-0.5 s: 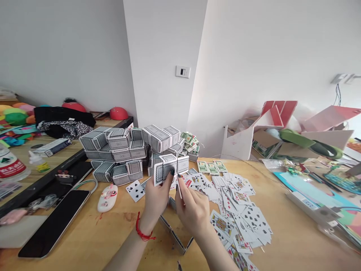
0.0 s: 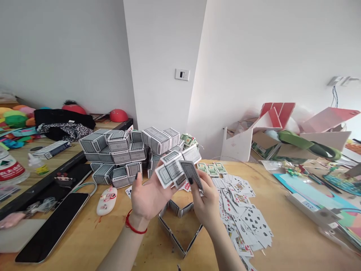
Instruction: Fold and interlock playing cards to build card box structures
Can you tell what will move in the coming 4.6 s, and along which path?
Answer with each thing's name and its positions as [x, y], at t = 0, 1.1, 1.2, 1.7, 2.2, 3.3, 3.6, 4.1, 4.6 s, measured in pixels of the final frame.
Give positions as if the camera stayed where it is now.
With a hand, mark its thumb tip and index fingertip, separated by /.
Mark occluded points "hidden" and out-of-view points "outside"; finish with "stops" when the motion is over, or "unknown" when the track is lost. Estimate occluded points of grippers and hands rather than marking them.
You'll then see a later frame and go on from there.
interlocked playing card assembly: [170, 170] [168, 166] [168, 165] [166, 165] [164, 163] [168, 175] stops
blue-backed playing card: [191, 174] [177, 187] [178, 184] [174, 182] [172, 181] [173, 188] [172, 189] [174, 189] [175, 189]
left hand: [141, 168]/[169, 159] [164, 170]/[165, 170] [165, 171]/[166, 171] [161, 171]/[163, 174] [159, 170]/[161, 173] [161, 170]/[166, 166] [172, 177]/[165, 163] [170, 174]/[164, 166] [171, 173]/[167, 166]
right hand: [194, 182]/[185, 175] [182, 186]/[193, 197] [181, 185]/[190, 196] [177, 186]/[178, 200] [174, 186]/[177, 198] [173, 189]/[175, 203] [172, 189]/[172, 202] [173, 191]/[177, 201] [174, 192]/[178, 201]

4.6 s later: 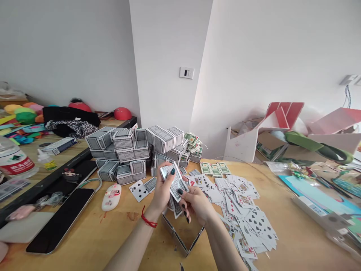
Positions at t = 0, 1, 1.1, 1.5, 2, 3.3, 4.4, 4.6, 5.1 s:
interlocked playing card assembly: [171, 175] [163, 177] [165, 177] [168, 175] [169, 175] [174, 175] [168, 182] [169, 183] [175, 186]
blue-backed playing card: [179, 188] [173, 189] [175, 188] [183, 184] [183, 185] [188, 185] [182, 190] stops
left hand: [175, 172]/[171, 164] [161, 166]/[152, 160] [165, 168]/[154, 159] [167, 169]/[154, 157] [168, 169]/[156, 159] [174, 182]/[174, 162] [152, 165]/[155, 164] [154, 166]/[156, 168] [163, 171]/[167, 170]
right hand: [178, 191]/[182, 199] [180, 186]/[180, 186] [177, 186]/[174, 184] [182, 185]/[180, 180] [183, 185]/[181, 180] [189, 185]/[185, 180] [182, 192]/[179, 184] [181, 192]/[179, 185] [183, 190]/[184, 185]

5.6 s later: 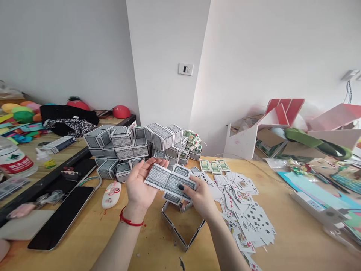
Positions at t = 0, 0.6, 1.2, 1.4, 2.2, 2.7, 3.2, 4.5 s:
interlocked playing card assembly: [169, 181] [173, 183] [178, 178] [176, 172] [178, 172] [175, 170] [155, 169] [163, 169]
blue-backed playing card: [182, 187] [184, 187] [188, 181] [187, 172] [182, 162] [177, 160] [160, 159] hidden
blue-backed playing card: hidden hidden hidden hidden hidden hidden [186, 179] [178, 191]
left hand: [145, 161]/[152, 162] [157, 163]/[159, 165] [177, 177]/[173, 170] [174, 172]/[170, 166] [177, 174]/[176, 173] [174, 172]/[172, 167] [153, 164]/[150, 159] [160, 164]/[154, 155]
right hand: [179, 185]/[179, 184] [183, 184]/[182, 182] [188, 179]/[189, 179] [192, 176]/[190, 174] [189, 176]/[187, 172] [182, 181]/[182, 182] [190, 178]/[191, 179] [175, 210]/[174, 190]

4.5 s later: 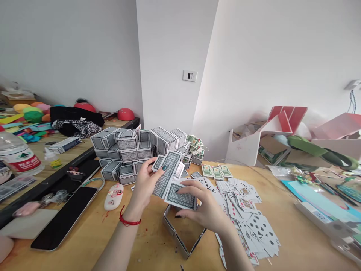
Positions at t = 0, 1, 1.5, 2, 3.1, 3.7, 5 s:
interlocked playing card assembly: [167, 172] [169, 173] [169, 173] [171, 174] [171, 170] [182, 168] [183, 170]
blue-backed playing card: [181, 196] [182, 194] [182, 194] [182, 194] [181, 191] [193, 183] [195, 183]
left hand: [165, 168]/[158, 159] [165, 170]/[158, 159] [165, 169]/[157, 159] [168, 170]/[160, 160] [168, 170]/[157, 157] [171, 175]/[176, 170] [177, 183]/[182, 182]
right hand: [178, 214]/[178, 195] [180, 205]/[178, 190] [177, 204]/[176, 188] [176, 205]/[175, 185] [183, 190]/[185, 209] [194, 183]/[198, 196] [195, 184]/[201, 197]

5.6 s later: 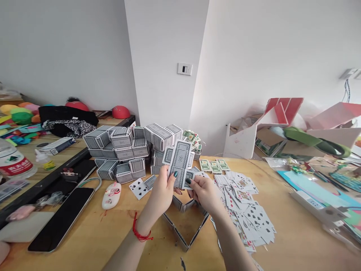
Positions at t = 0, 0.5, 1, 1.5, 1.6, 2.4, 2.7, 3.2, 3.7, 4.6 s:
interlocked playing card assembly: [179, 163] [173, 162] [156, 156] [157, 156] [157, 156] [165, 159] [165, 159] [163, 158] [158, 154] [168, 158]
blue-backed playing card: [190, 179] [183, 177] [168, 170] [170, 170] [170, 170] [178, 173] [176, 172] [175, 170] [173, 166] [179, 173]
blue-backed playing card: hidden hidden hidden hidden [173, 183] [191, 173] [190, 172] [198, 169] [195, 173] [191, 175]
left hand: [177, 174]/[176, 171] [174, 170]/[172, 172] [159, 165]/[155, 168] [160, 166]/[158, 168] [160, 166]/[158, 169] [166, 168]/[164, 172] [165, 169]/[160, 174] [164, 168]/[159, 173] [161, 164]/[156, 169] [168, 170]/[162, 177]
right hand: [189, 178]/[192, 193] [191, 175]/[192, 189] [171, 182]/[170, 180] unknown

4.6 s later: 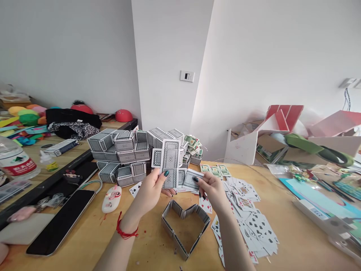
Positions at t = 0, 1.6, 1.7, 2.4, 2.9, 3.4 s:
interlocked playing card assembly: [170, 163] [135, 155] [131, 155] [127, 156] [143, 160] [146, 162]
blue-backed playing card: [192, 180] [163, 165] [159, 164] [152, 160] [164, 167] [168, 166]
left hand: [169, 175]/[164, 182] [153, 168]/[147, 159] [151, 167]/[144, 157] [141, 166]/[138, 159] [156, 170]/[155, 163] [162, 171]/[158, 167]
right hand: [196, 177]/[197, 181] [184, 174]/[181, 180] [177, 179]/[175, 183] [176, 192]/[172, 182] [183, 184]/[181, 182] [183, 187]/[186, 181]

